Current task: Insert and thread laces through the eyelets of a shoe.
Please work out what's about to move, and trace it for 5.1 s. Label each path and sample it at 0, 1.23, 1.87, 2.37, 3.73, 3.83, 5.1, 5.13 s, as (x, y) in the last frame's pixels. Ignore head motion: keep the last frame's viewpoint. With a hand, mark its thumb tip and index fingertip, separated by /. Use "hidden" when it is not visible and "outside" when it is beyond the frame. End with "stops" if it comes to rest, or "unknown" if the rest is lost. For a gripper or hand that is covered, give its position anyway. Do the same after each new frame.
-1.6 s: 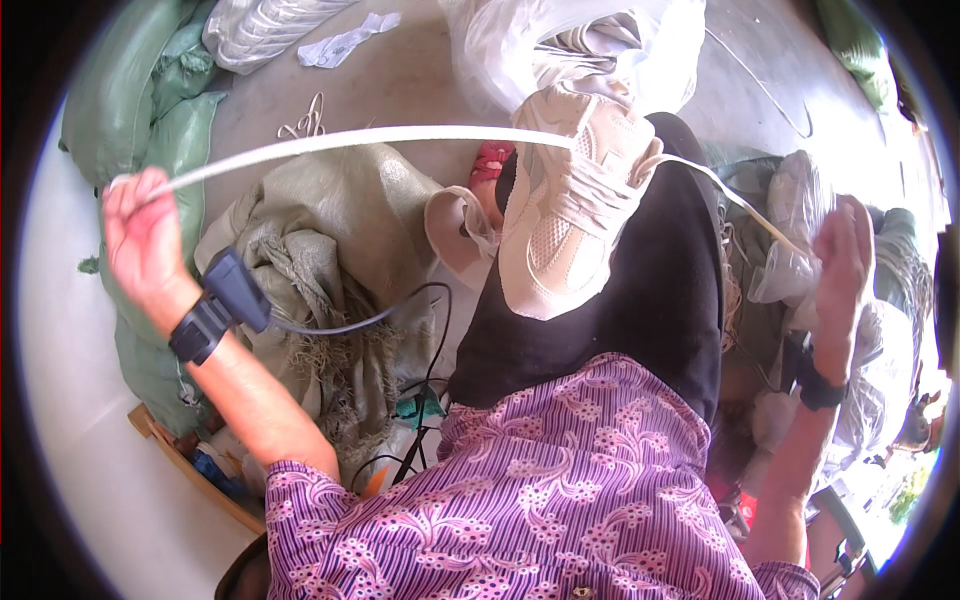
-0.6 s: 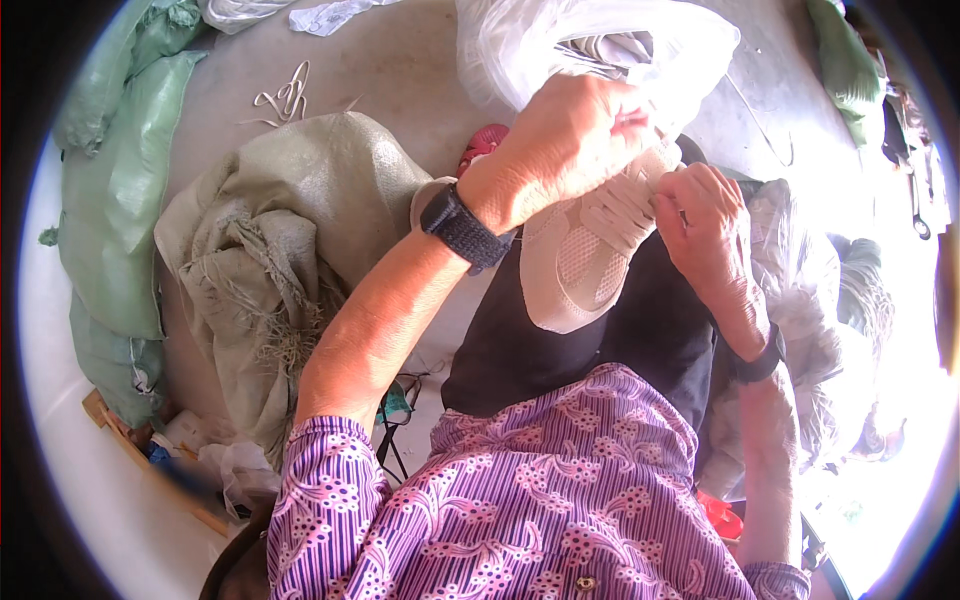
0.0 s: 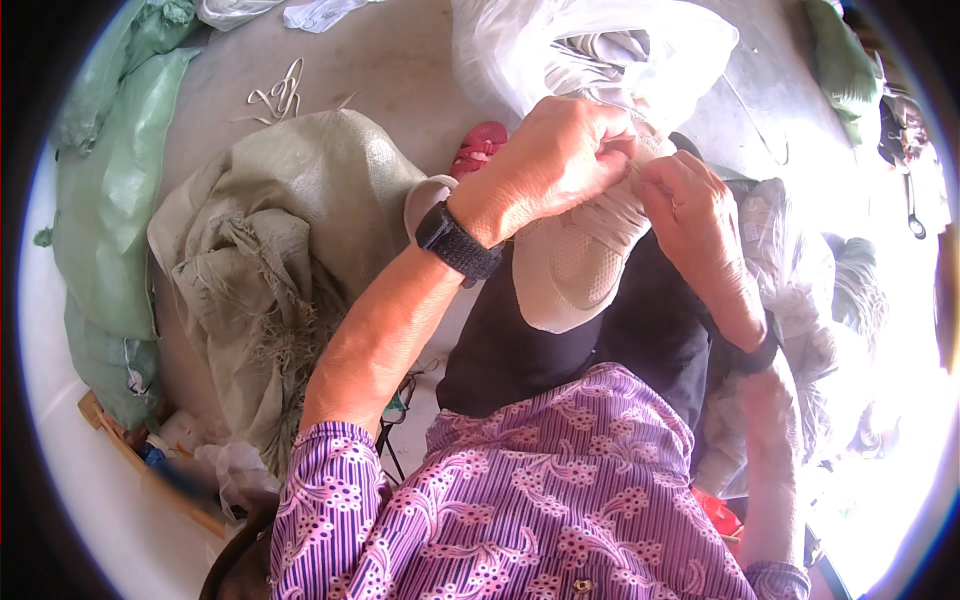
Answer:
beige sneaker upper: (582, 225) (571, 225) (562, 226) (556, 213) (539, 216) (544, 214) (552, 221) (552, 219)
flat white shoelace: (621, 195) (424, 80) (652, 158) (652, 165) (597, 121) (595, 103) (611, 163) (611, 161)
left hand: (620, 153)/(623, 144) (199, 13)/(195, 17) (657, 169)/(659, 148) (655, 154)/(647, 160) (529, 35)/(511, 58) outside/(501, 3) (596, 168)/(600, 161) (597, 168)/(602, 160)
right hand: (647, 189)/(654, 186) (737, 221)/(707, 188) (696, 184)/(693, 147) (689, 182)/(691, 152) (641, 183)/(637, 187) (651, 195)/(651, 189) (646, 214)/(640, 199) (646, 214)/(641, 199)

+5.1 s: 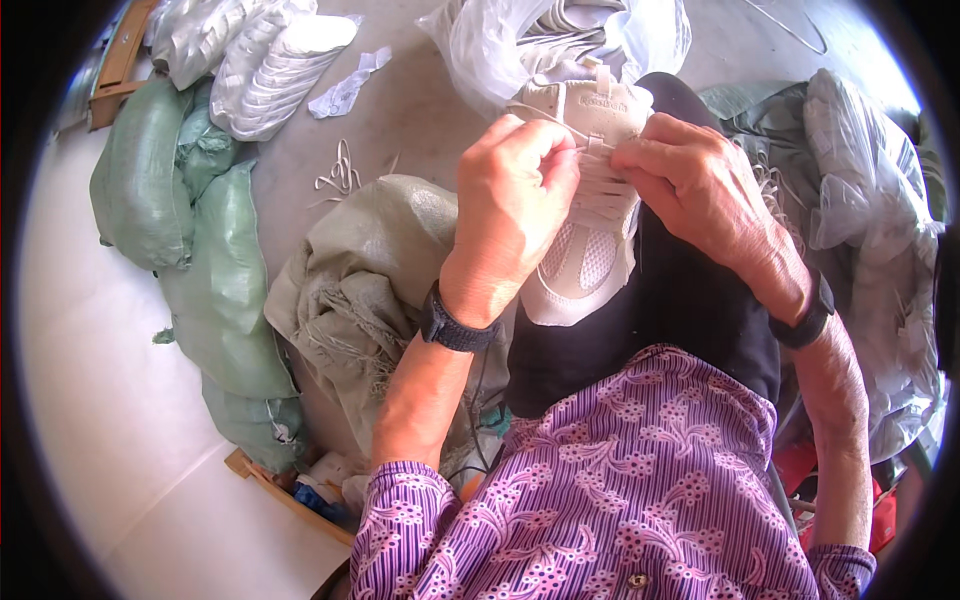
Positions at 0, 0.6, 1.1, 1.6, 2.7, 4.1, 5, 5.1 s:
beige sneaker upper: (588, 207) (584, 198) (588, 202) (583, 196) (575, 192) stops
flat white shoelace: (578, 139) (572, 141) (593, 147) (594, 146) (658, 152) (640, 162) (582, 137) (577, 135)
left hand: (568, 152)/(568, 143) (565, 134)/(571, 127) (582, 149)/(577, 140) (565, 140)/(559, 120) (571, 77)/(559, 77) (433, 89)/(446, 92) (466, 78)/(493, 80) (412, 87)/(454, 75)
right hand: (637, 175)/(627, 162) (630, 157)/(624, 153) (631, 156)/(630, 155) (655, 136)/(659, 132) (817, 183)/(823, 182) (824, 280)/(823, 274) (610, 98)/(616, 79) (619, 102)/(627, 82)

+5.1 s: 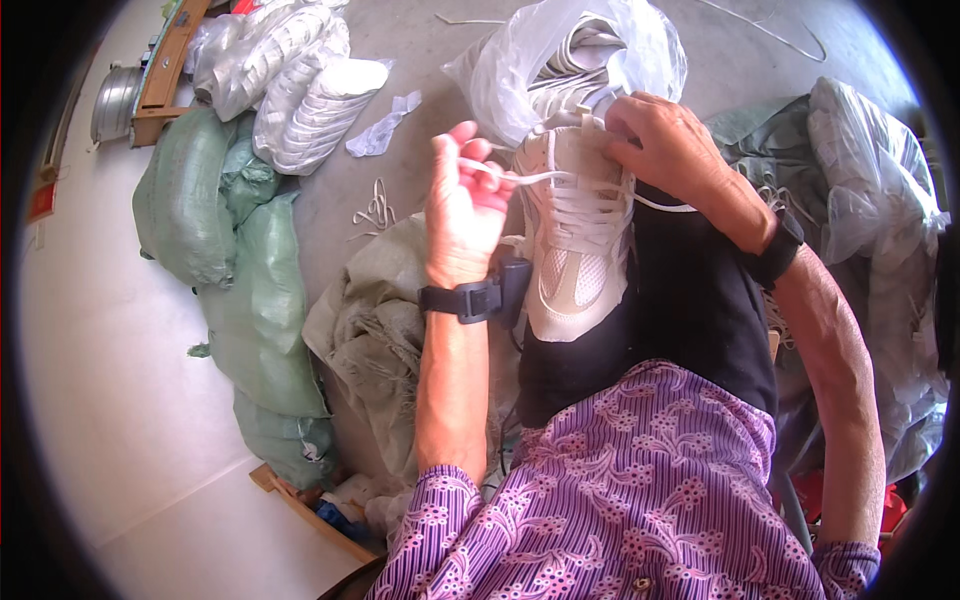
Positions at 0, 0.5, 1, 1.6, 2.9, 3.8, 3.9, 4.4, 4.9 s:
flat white shoelace: (578, 177) (534, 182) (508, 190) (493, 212) (572, 182) (560, 181) (556, 183) (552, 182) (574, 181)
left hand: (434, 141)/(468, 129) (350, 201)/(359, 185) (319, 262)/(309, 244) (302, 303)/(304, 286) (540, 173)/(534, 177) (536, 174)/(544, 187) (538, 175)/(544, 190) (536, 176)/(539, 189) (387, 177)/(406, 165)
right hand: (615, 143)/(622, 124) (664, 161)/(646, 140) (656, 193)/(660, 194) (660, 192)/(665, 194) (647, 192)/(652, 194) (582, 158)/(566, 154) (573, 165)/(558, 161) (570, 165)/(557, 165) (702, 127)/(698, 123)

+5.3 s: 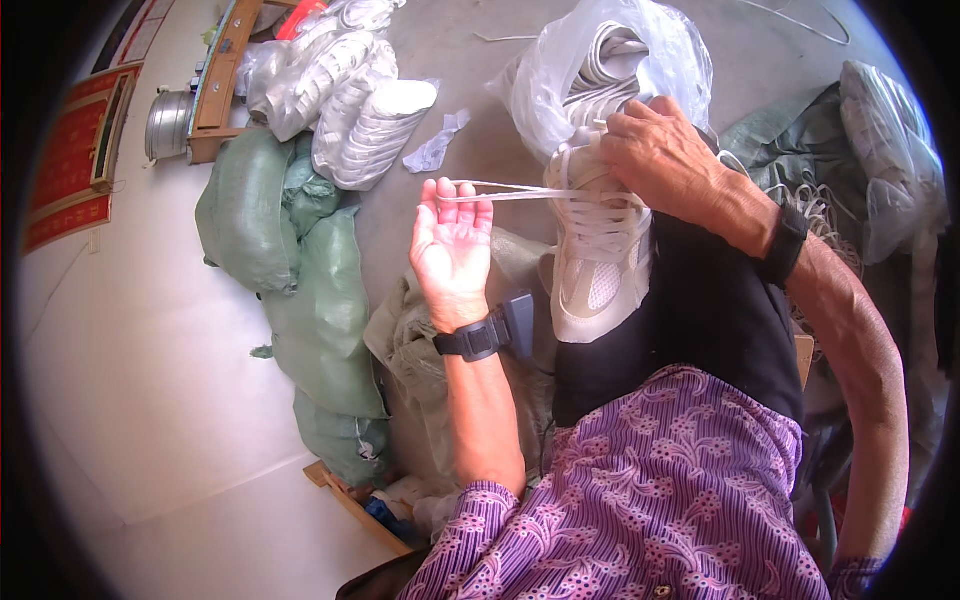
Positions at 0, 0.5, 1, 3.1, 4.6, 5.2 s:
beige sneaker upper: (602, 237) (587, 243) (604, 242) (558, 256) (609, 248) (609, 248)
flat white shoelace: (562, 193) (626, 182) (656, 183) (659, 174) (639, 194) (609, 190)
left hand: (416, 207)/(429, 183) (471, 200)/(507, 191) (615, 186)/(620, 186) (578, 192)/(583, 203) (527, 164)/(547, 169) (381, 202)/(391, 192)
right hand: (625, 165)/(615, 154) (779, 111)/(777, 106) (697, 168)/(701, 163) (762, 85)/(759, 73) (763, 171)/(761, 177) (927, 263)/(922, 239)

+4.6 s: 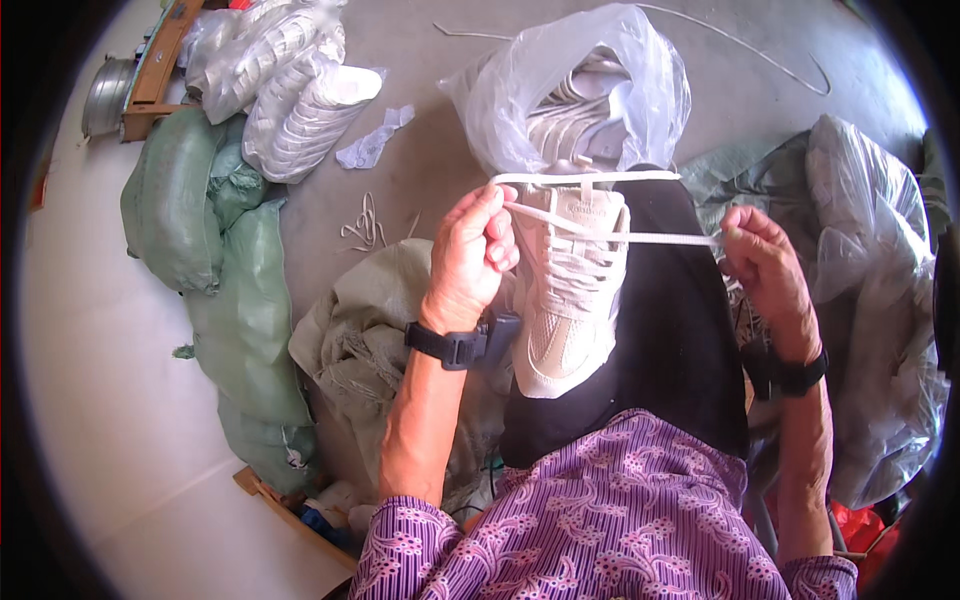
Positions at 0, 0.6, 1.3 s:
flat white shoelace: (607, 235) (581, 232) (533, 243)
left hand: (491, 188)/(510, 195) (320, 214)/(332, 203) (223, 275)/(234, 256)
right hand: (733, 226)/(729, 230) (872, 314)/(870, 294) (709, 241)/(695, 235)

